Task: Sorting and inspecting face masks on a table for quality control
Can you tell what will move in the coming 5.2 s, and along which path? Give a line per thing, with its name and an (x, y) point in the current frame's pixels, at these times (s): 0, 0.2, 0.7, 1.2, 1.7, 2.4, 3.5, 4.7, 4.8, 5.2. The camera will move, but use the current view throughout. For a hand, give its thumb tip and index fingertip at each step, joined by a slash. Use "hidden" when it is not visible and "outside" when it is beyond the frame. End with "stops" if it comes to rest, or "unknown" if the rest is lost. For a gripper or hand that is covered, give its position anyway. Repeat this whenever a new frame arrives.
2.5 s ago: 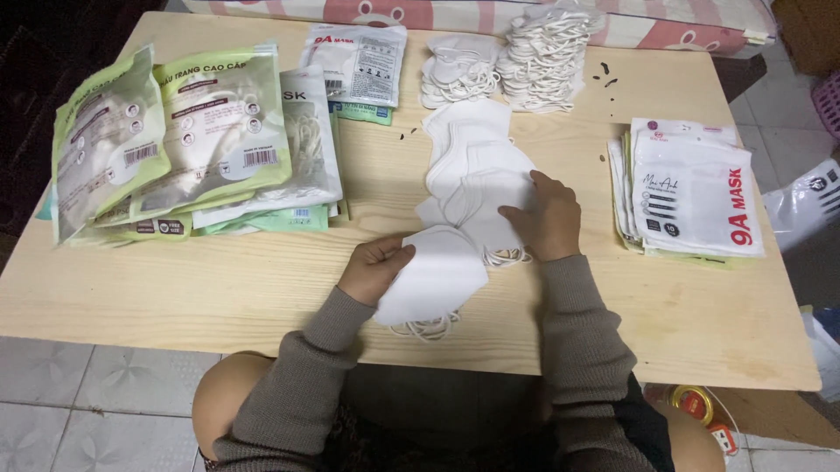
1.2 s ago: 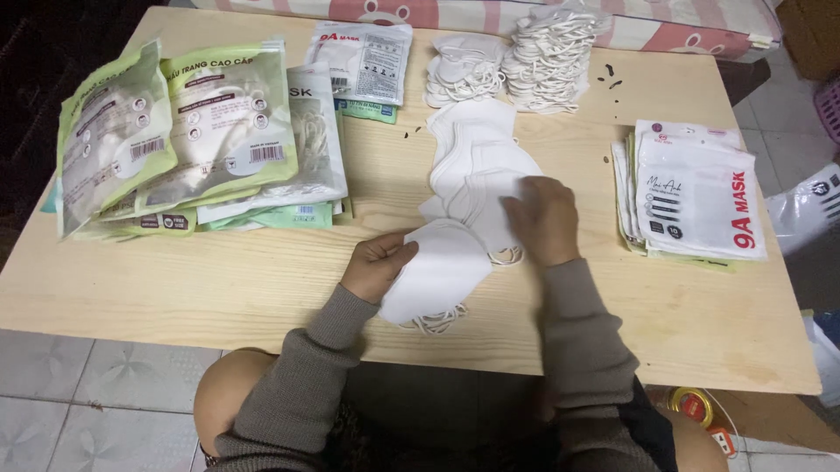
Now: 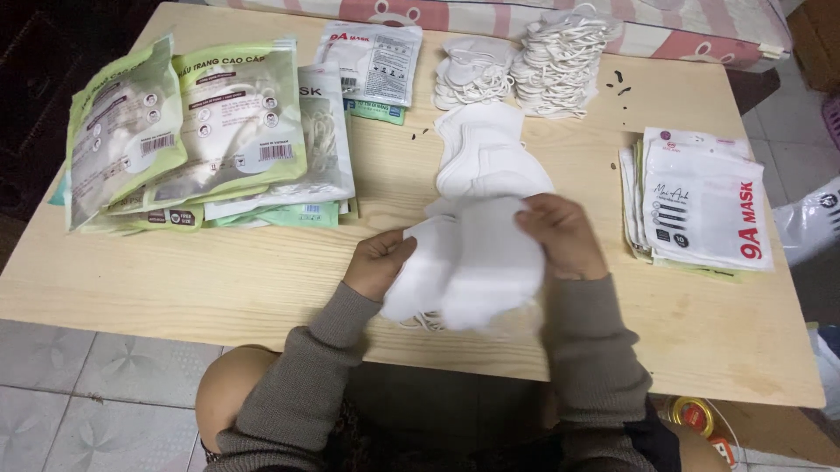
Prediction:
stack of white face masks: (423, 273) (434, 274) (439, 271) (441, 272) (440, 273) (436, 274) (439, 278) (433, 277) (427, 282) (437, 272)
white folded face mask: (492, 262) (450, 267) (445, 266) (445, 266) (441, 273) (437, 274) (440, 277) hidden hidden hidden
white folded face mask: hidden (507, 204) (507, 204) (507, 204) (507, 204) (499, 215) (496, 213) (504, 219) (473, 249) (442, 269)
right hand: (517, 215)/(520, 202) (473, 232)/(474, 222) (468, 232)/(471, 226) (467, 233)/(466, 230) (510, 202)/(526, 186) (527, 207)/(533, 201) (497, 208)/(507, 199) (532, 195)/(540, 190) (499, 217)/(505, 208) (471, 238)/(476, 232)

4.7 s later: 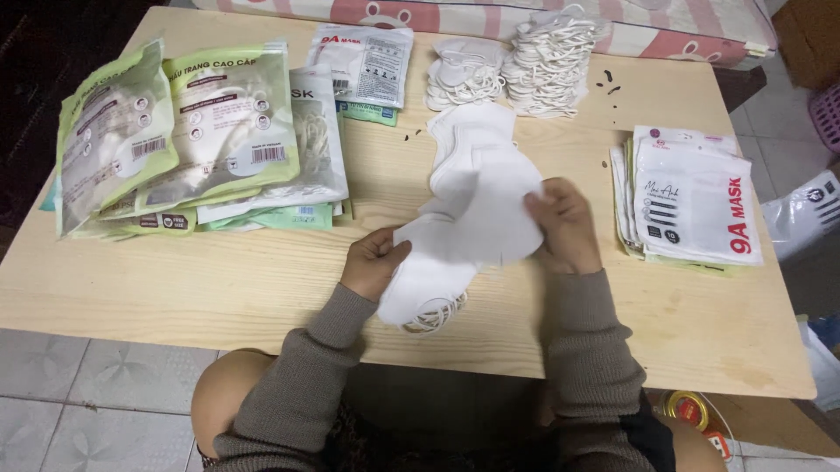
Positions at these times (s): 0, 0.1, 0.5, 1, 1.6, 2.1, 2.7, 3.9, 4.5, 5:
white folded face mask: (496, 216) (466, 246) (436, 268) (436, 272) (435, 271) hidden hidden hidden hidden hidden
white folded face mask: hidden hidden (501, 200) (501, 200) (510, 204) (452, 258) (440, 272) hidden hidden hidden
white folded face mask: hidden hidden hidden hidden hidden (502, 186) (502, 186) (452, 258) (440, 269) (438, 271)
right hand: (525, 193)/(532, 188) (493, 216)/(498, 206) (465, 237)/(470, 231) (496, 205)/(506, 197) (526, 195)/(535, 188) (463, 228)/(470, 218) (498, 201)/(510, 194) (479, 223)/(479, 216) (518, 192)/(519, 191) (508, 202)/(551, 156)

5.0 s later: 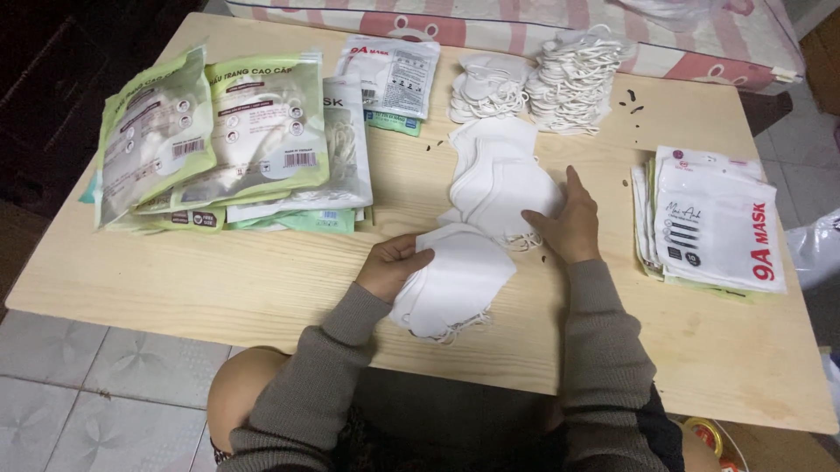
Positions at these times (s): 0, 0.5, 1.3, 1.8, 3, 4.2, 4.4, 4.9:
stack of white face masks: (450, 281) (446, 279) (450, 281) (458, 291) (476, 278) (442, 266) (432, 282) (433, 291)
white folded face mask: (517, 199) (527, 192) (457, 275) hidden hidden hidden hidden hidden
left hand: (437, 250)/(436, 239) (433, 248)/(430, 240) (437, 245)/(434, 241) (435, 253)/(422, 220) (441, 263)/(410, 218) (404, 211)/(420, 206) (402, 216)/(426, 221) (412, 228)/(444, 240)
right hand: (528, 214)/(572, 170) (570, 183)/(578, 182) (485, 249)/(487, 244) (489, 309)/(478, 256) (501, 279)/(500, 247) (438, 284)/(452, 259) (416, 312)/(434, 274) (455, 299)/(450, 267)

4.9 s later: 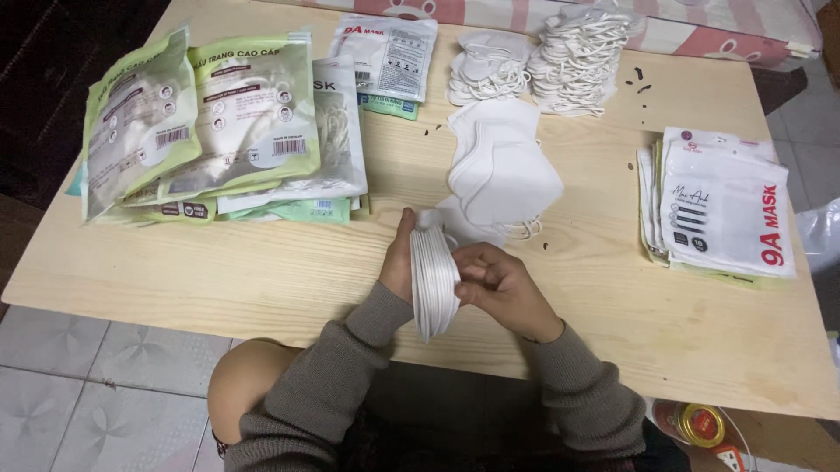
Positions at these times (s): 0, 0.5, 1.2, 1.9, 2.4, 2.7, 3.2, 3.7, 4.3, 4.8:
left hand: (411, 217)/(444, 228) (414, 209)/(452, 220) (413, 215)/(444, 219) (413, 211)/(445, 211) (410, 210)/(435, 208) (413, 208)/(436, 209) (413, 209)/(432, 208) (412, 209)/(426, 209) stops
right hand: (455, 289)/(450, 256) (456, 284)/(449, 261) (462, 283)/(456, 260) (469, 277)/(460, 253) (459, 282)/(458, 254) (471, 268)/(457, 248) (469, 275)/(461, 254) (451, 284)/(450, 254) (446, 288)/(450, 258) (447, 292)/(444, 258)

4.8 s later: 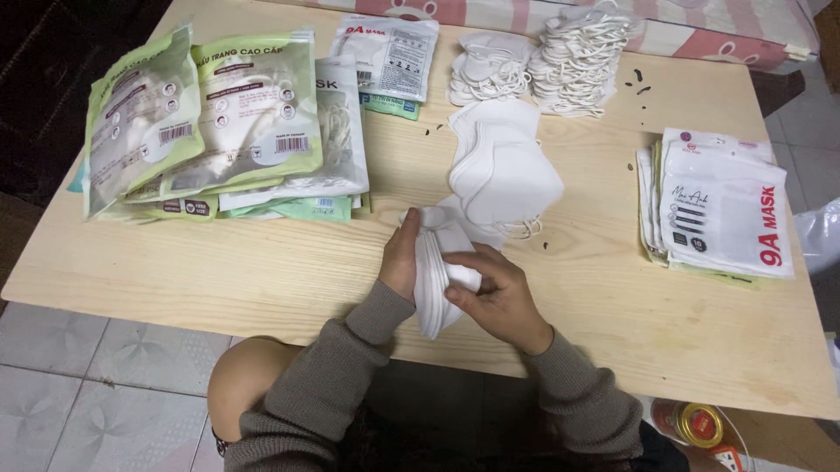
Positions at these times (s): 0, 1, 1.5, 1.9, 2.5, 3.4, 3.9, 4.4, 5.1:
stack of white face masks: (441, 281) (456, 262) (629, 115) (596, 254) (632, 301) (615, 295) (612, 314) (618, 327) (628, 336)
mask pouch with red 9A MASK lettering: (727, 211) (727, 211) (727, 211) (727, 211) (716, 213) (662, 118) (738, 97) (689, 153) (635, 169)
mask pouch with purple 9A MASK lettering: hidden hidden hidden hidden hidden (768, 209) (768, 209) (768, 209) (742, 207)
left hand: (414, 205)/(421, 209) (430, 192)/(420, 206) (509, 194)/(473, 173) (591, 266)/(571, 244) (686, 164)/(691, 156) (650, 81)/(653, 73) (740, 97)/(742, 108) (785, 180)/(789, 140) (708, 246)/(697, 200)
right hand: (447, 290)/(445, 256) (468, 272)/(492, 211) (681, 144)/(700, 126) (617, 263)/(611, 243) (650, 308)/(638, 281) (637, 305)/(626, 281) (635, 324)/(629, 308) (645, 340)/(643, 299) (647, 340)/(645, 300)

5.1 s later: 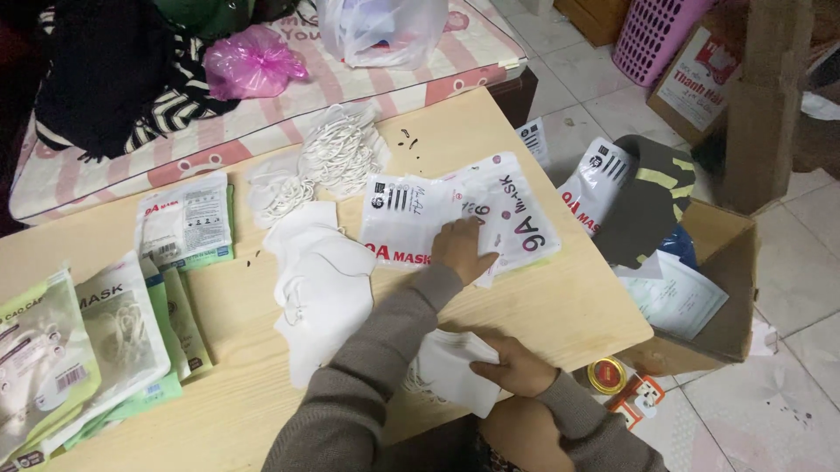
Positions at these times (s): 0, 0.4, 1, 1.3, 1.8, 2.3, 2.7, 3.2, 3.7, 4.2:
stack of white face masks: (454, 370) (457, 371) (483, 347) (411, 351) (390, 348) (374, 341) (327, 339) hidden hidden hidden
mask pouch with purple 9A MASK lettering: (505, 214) (503, 215) (324, 260) (313, 294) (309, 315) (315, 324) (307, 347) (317, 415) (286, 432) (253, 452)
left hand: (498, 255)/(476, 222) (473, 250)/(477, 221) (339, 293)/(345, 260) (337, 325)/(345, 309) (344, 345)/(347, 326) (347, 353)/(348, 336) (363, 374)/(362, 353) (307, 381)/(294, 341) (269, 390)/(279, 393) (216, 431)/(222, 416)
right hand: (469, 365)/(455, 332) (469, 365)/(455, 334) (503, 357)/(498, 342) (431, 357)/(426, 333) (400, 357)/(399, 335) (391, 368)/(396, 346) (359, 370)/(353, 363) (355, 407)/(344, 396) (342, 377)/(331, 363) (297, 414)/(306, 362)

